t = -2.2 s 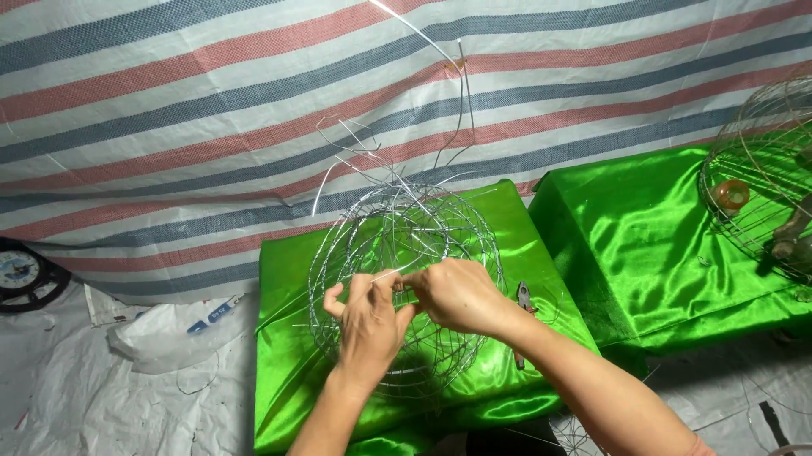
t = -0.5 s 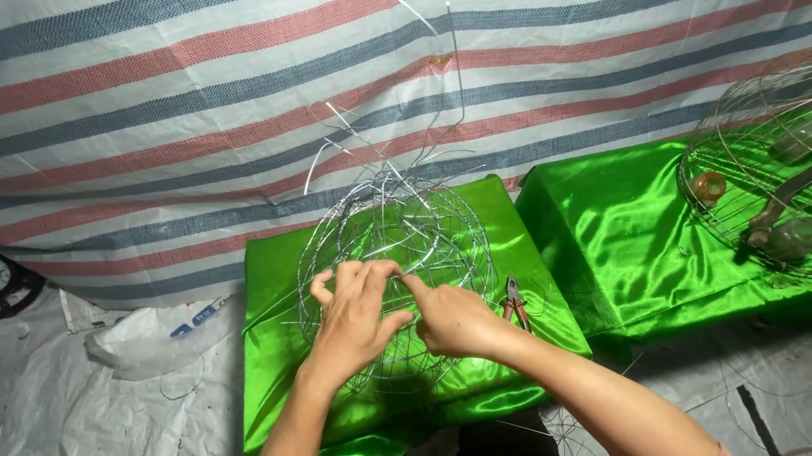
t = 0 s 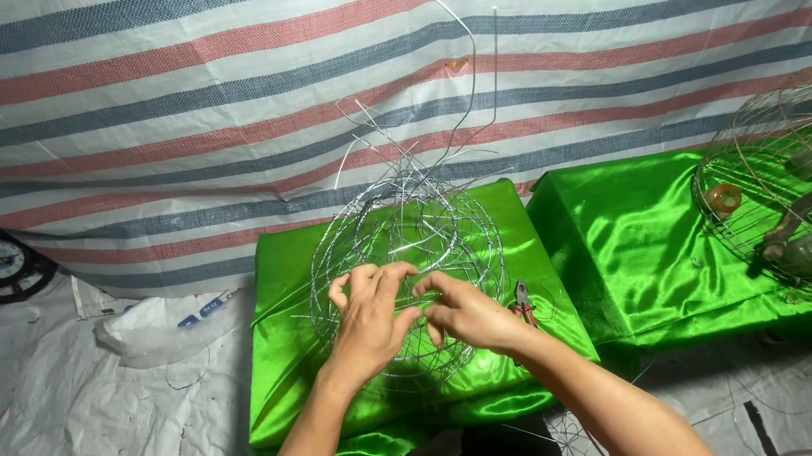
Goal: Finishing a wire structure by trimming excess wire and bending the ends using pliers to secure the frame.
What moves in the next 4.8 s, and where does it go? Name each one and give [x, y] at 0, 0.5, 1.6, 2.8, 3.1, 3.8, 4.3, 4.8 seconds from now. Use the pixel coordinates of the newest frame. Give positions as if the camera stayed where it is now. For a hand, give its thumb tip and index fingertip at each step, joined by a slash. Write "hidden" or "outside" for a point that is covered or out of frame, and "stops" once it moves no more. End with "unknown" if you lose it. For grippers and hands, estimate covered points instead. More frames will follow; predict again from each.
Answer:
silver wire cage frame: [409, 274] [410, 271] [415, 269] [410, 260] [410, 260] [420, 256] stops
left hand: [420, 314]/[415, 274] [424, 335]/[404, 315] [417, 317]/[413, 314] [413, 334]/[414, 334] [400, 336]/[405, 334] [406, 333]/[408, 333] [401, 334]/[402, 333] [400, 334]/[403, 328]
right hand: [427, 311]/[412, 302] [428, 305]/[412, 299] [421, 301]/[427, 329] [420, 295]/[426, 273] [421, 301]/[424, 276] [425, 303]/[437, 324] [431, 287]/[440, 299] [435, 288]/[430, 275]

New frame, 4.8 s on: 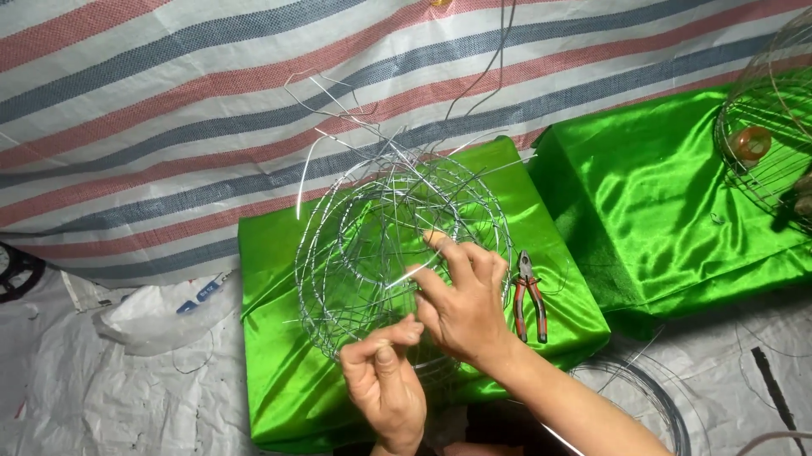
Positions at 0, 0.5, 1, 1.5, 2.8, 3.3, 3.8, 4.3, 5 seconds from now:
silver wire cage frame: [403, 253] [405, 253] [404, 265] [401, 266] [395, 270] [400, 275] [402, 273] [400, 275] [400, 281]
left hand: [382, 352]/[385, 344] [360, 315]/[342, 299] [375, 265]/[368, 256] [381, 280]/[371, 261] [397, 227]/[389, 219] [413, 243]/[391, 206] [369, 290]/[362, 269] [380, 299]/[361, 271] [378, 286]/[345, 260]
right hand: [422, 288]/[415, 273] [414, 289]/[413, 292] [400, 293]/[398, 269] [392, 296]/[408, 286] [389, 281]/[413, 299] [399, 280]/[413, 290] [528, 325]/[532, 321] [509, 337]/[506, 330] [461, 297]/[455, 300]

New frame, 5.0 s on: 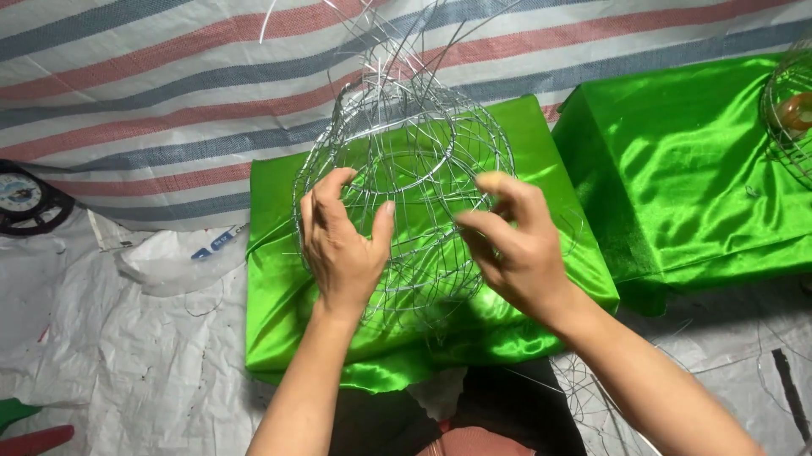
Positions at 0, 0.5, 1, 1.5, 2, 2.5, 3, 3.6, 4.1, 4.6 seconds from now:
silver wire cage frame: [406, 200] [413, 197] [422, 195] [420, 197] [421, 197] [418, 196] [413, 191] [407, 194] [411, 198] [411, 191]
left hand: [383, 204]/[351, 170] [356, 206]/[338, 177] [368, 214]/[354, 191] [358, 206]/[364, 201] [371, 210]/[367, 205] [366, 205]/[358, 204] [377, 206]/[356, 193] [382, 221]/[342, 174] [405, 360]/[406, 352] [405, 334]/[400, 327]
right hand: [468, 219]/[461, 219] [420, 185]/[419, 187] [428, 188]/[419, 191] [431, 187]/[416, 191] [434, 186]/[421, 192] [431, 189]/[420, 193] [441, 207]/[433, 194] [458, 239]/[450, 225] [459, 334]/[450, 326] [443, 330]/[427, 320]

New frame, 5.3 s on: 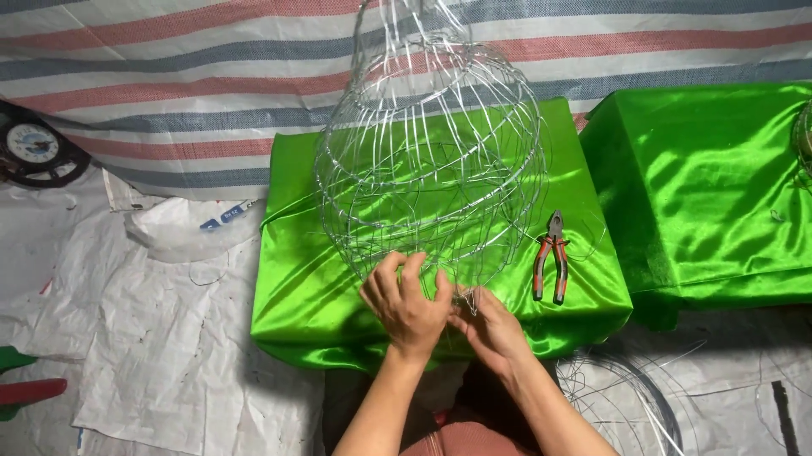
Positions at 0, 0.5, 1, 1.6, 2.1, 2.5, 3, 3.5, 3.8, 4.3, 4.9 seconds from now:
left hand: [434, 268]/[418, 257] [444, 268]/[432, 257] [447, 260]/[441, 257] [428, 305]/[429, 298] [453, 294]/[451, 275] [449, 293]/[445, 294] [456, 291]/[452, 288] [457, 295]/[454, 291] [462, 310]/[458, 309] [449, 320]/[444, 282] [443, 320]/[443, 296]
right hand: [472, 289]/[461, 290] [484, 283]/[467, 283] [438, 315]/[446, 275] [443, 298]/[443, 287] [456, 293]/[456, 285] [454, 301]/[455, 284] [462, 299]/[469, 282] [452, 341]/[457, 308] [459, 321]/[448, 298] [451, 315]/[438, 293] [443, 311]/[426, 306]

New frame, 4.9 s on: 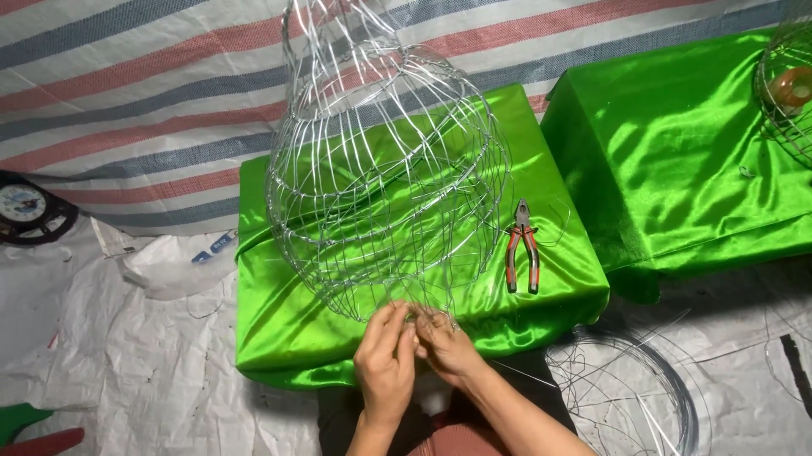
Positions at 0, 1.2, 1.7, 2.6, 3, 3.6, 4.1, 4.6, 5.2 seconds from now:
silver wire cage frame: [388, 175] [402, 195] [407, 193] [405, 195] [402, 196] [407, 198] [404, 190] [387, 188] [386, 208]
left hand: [408, 327]/[405, 304] [419, 328]/[433, 335] [426, 328]/[433, 337] [416, 341]/[416, 338] [416, 337]/[418, 341] [429, 366]/[421, 346] [434, 346]/[421, 334] [426, 346]/[424, 334] [412, 347]/[404, 353]
right hand: [414, 317]/[399, 313] [436, 330]/[430, 324] [446, 329]/[440, 315] [442, 333]/[435, 333] [436, 334]/[432, 331] [443, 336]/[442, 330] [447, 329]/[447, 322] [506, 287]/[506, 279] [428, 298]/[434, 307]

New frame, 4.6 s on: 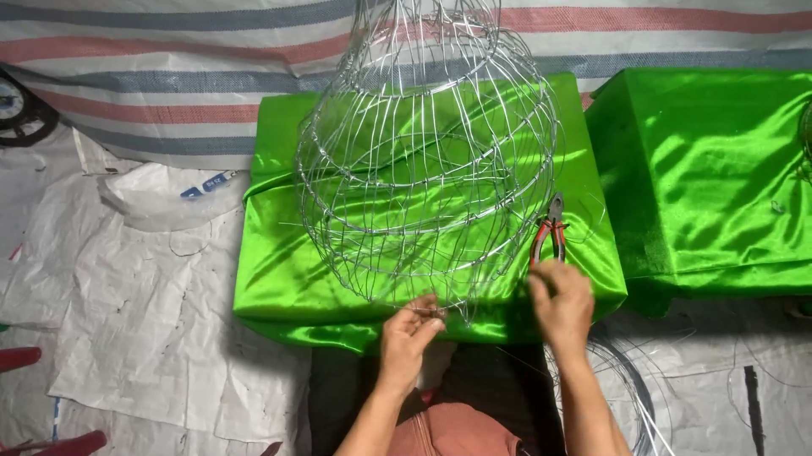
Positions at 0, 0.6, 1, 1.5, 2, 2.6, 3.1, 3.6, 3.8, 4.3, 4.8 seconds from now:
silver wire cage frame: [428, 155] [429, 175] [431, 170] [433, 157] [430, 140] [420, 126] [416, 112] [413, 103] [416, 122] [433, 158] [432, 168]
red and black pliers: [552, 232] [552, 232] [552, 232] [552, 232] [614, 319] [485, 348] [449, 292] [461, 285] [475, 322] [446, 363] [444, 363]
left hand: [440, 323]/[439, 311] [428, 322]/[418, 326] [425, 318]/[413, 303] [424, 315]/[417, 301] [422, 304]/[417, 288] [414, 290]/[406, 266] [405, 279]/[400, 249] [398, 270]/[394, 238] [414, 288]/[407, 263] [431, 322]/[425, 304] [429, 326]/[422, 311]
right hand: [531, 278]/[533, 269] [461, 275]/[467, 286] [486, 288]/[486, 275] [558, 253]/[574, 259] [641, 322]/[616, 317] [492, 368]/[473, 349] [467, 327]/[445, 292] [454, 303]/[466, 295] [490, 384]/[459, 324] [477, 445]/[441, 378] [480, 451]/[439, 384]

